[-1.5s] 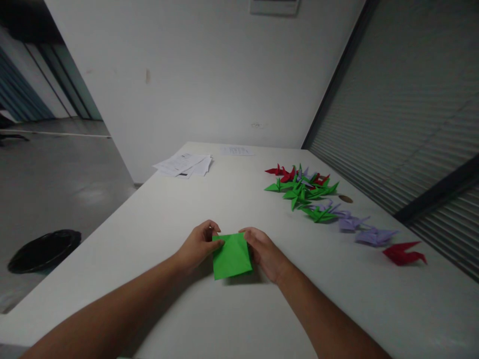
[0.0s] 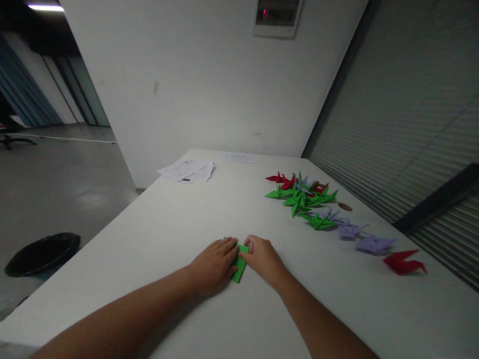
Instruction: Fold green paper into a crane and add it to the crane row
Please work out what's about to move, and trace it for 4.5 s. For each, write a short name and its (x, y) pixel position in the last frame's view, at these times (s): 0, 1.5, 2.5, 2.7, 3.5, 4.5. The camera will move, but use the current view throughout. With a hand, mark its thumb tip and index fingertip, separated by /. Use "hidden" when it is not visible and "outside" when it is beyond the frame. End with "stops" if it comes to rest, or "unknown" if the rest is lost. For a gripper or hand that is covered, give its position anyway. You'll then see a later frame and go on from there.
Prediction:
green origami paper: (237, 263) (235, 245) (238, 246) (237, 246) (231, 252) (237, 256)
left hand: (235, 270)/(242, 250) (225, 262)/(236, 261) (223, 266)/(236, 257) (231, 273)/(233, 251) (225, 251)/(221, 235) (226, 263)/(234, 267)
right hand: (241, 253)/(242, 249) (258, 253)/(250, 254) (253, 256)/(243, 244) (248, 255)/(240, 241) (250, 254)/(240, 246) (255, 258)/(238, 252)

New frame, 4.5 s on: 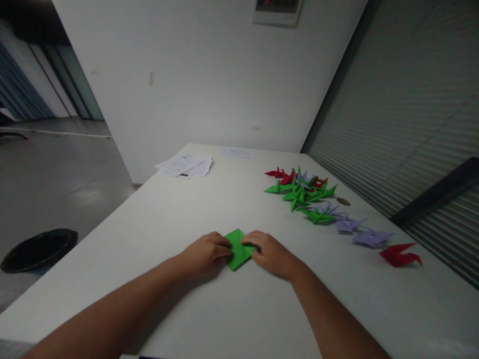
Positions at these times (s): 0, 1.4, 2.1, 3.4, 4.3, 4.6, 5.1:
green origami paper: (237, 249) (238, 248) (238, 247) (238, 239) stops
left hand: (226, 257)/(234, 261) (228, 268)/(231, 274) unknown
right hand: (255, 251)/(238, 246) (244, 242)/(250, 245) (245, 240)/(256, 241) (251, 242)/(245, 246) (248, 247)/(241, 249) stops

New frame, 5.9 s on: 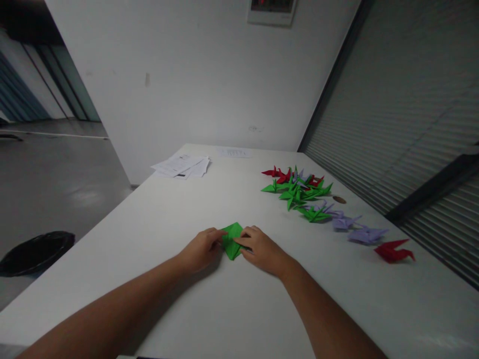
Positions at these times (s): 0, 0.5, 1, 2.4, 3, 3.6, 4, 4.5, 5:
left hand: (216, 245)/(229, 238) (221, 242)/(228, 246) (219, 242)/(226, 241) (222, 241)/(222, 241) (217, 242)/(224, 240) (223, 268)/(232, 257) (226, 278)/(235, 255) (231, 286)/(234, 253) (234, 290)/(238, 254)
right hand: (241, 250)/(232, 244) (238, 257)/(229, 251) (238, 256)/(229, 255) (237, 273)/(226, 260) (238, 272)/(228, 259) (243, 269)/(232, 252) (244, 268)/(232, 254) (245, 271)/(231, 248) (246, 269)/(232, 245)

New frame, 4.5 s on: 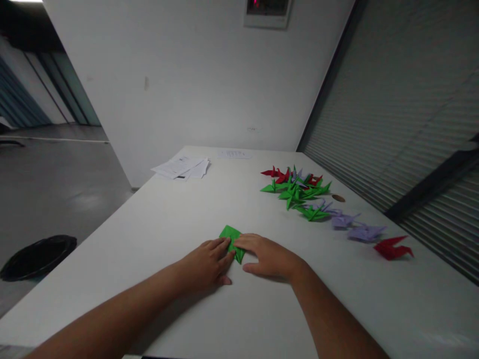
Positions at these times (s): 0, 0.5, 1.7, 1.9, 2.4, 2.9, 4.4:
left hand: (231, 284)/(234, 253) (234, 289)/(238, 254) (228, 291)/(242, 267) (221, 259)/(233, 252) (226, 267)/(236, 251) (227, 258)/(226, 239) (224, 246)/(223, 233)
right hand: (245, 270)/(230, 248) (246, 268)/(232, 244) (243, 265)/(232, 256) (244, 245)/(236, 236) (241, 244)/(235, 229) (237, 249)/(230, 228) (237, 241)/(242, 235)

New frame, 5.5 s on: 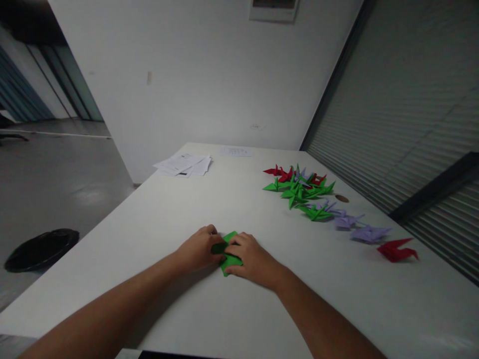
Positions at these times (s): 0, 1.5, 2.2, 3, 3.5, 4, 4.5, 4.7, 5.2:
left hand: (222, 258)/(227, 248) (220, 249)/(224, 248) (223, 251)/(223, 240) (224, 257)/(226, 254) (226, 269)/(232, 254) (223, 263)/(235, 257) (223, 264)/(235, 260) (223, 264)/(235, 256) (222, 263)/(237, 254)
right hand: (225, 274)/(224, 258) (231, 271)/(222, 249) (231, 272)/(223, 254) (232, 273)/(222, 250) (252, 265)/(232, 251) (256, 259)/(234, 251) (239, 249)/(237, 253) (238, 245)/(241, 248) (238, 246)/(243, 246)

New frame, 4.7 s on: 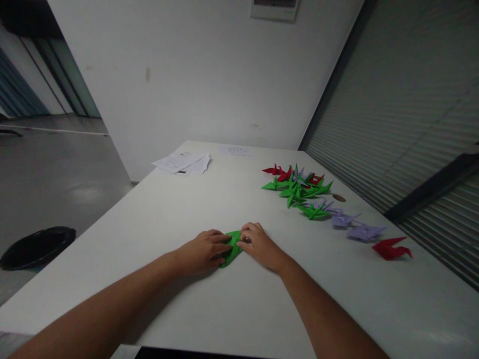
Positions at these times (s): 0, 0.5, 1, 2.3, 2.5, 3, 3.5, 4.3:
green origami paper: (232, 247) (232, 247) (233, 246) (232, 248) (231, 246) (228, 248) (226, 231) (234, 231)
left hand: (222, 261)/(234, 253) (221, 260)/(236, 252) (216, 268)/(232, 273) (223, 270)/(236, 268) (223, 270)/(237, 261) (216, 256)/(232, 239) (217, 237)/(219, 232) (227, 229)/(231, 232)
right hand: (237, 243)/(240, 245) (237, 244)/(242, 243) (239, 243)/(246, 238) (240, 241)/(240, 223) (241, 242)/(239, 227) (239, 242)/(235, 232) (246, 233)/(243, 222) (235, 234)/(238, 230)

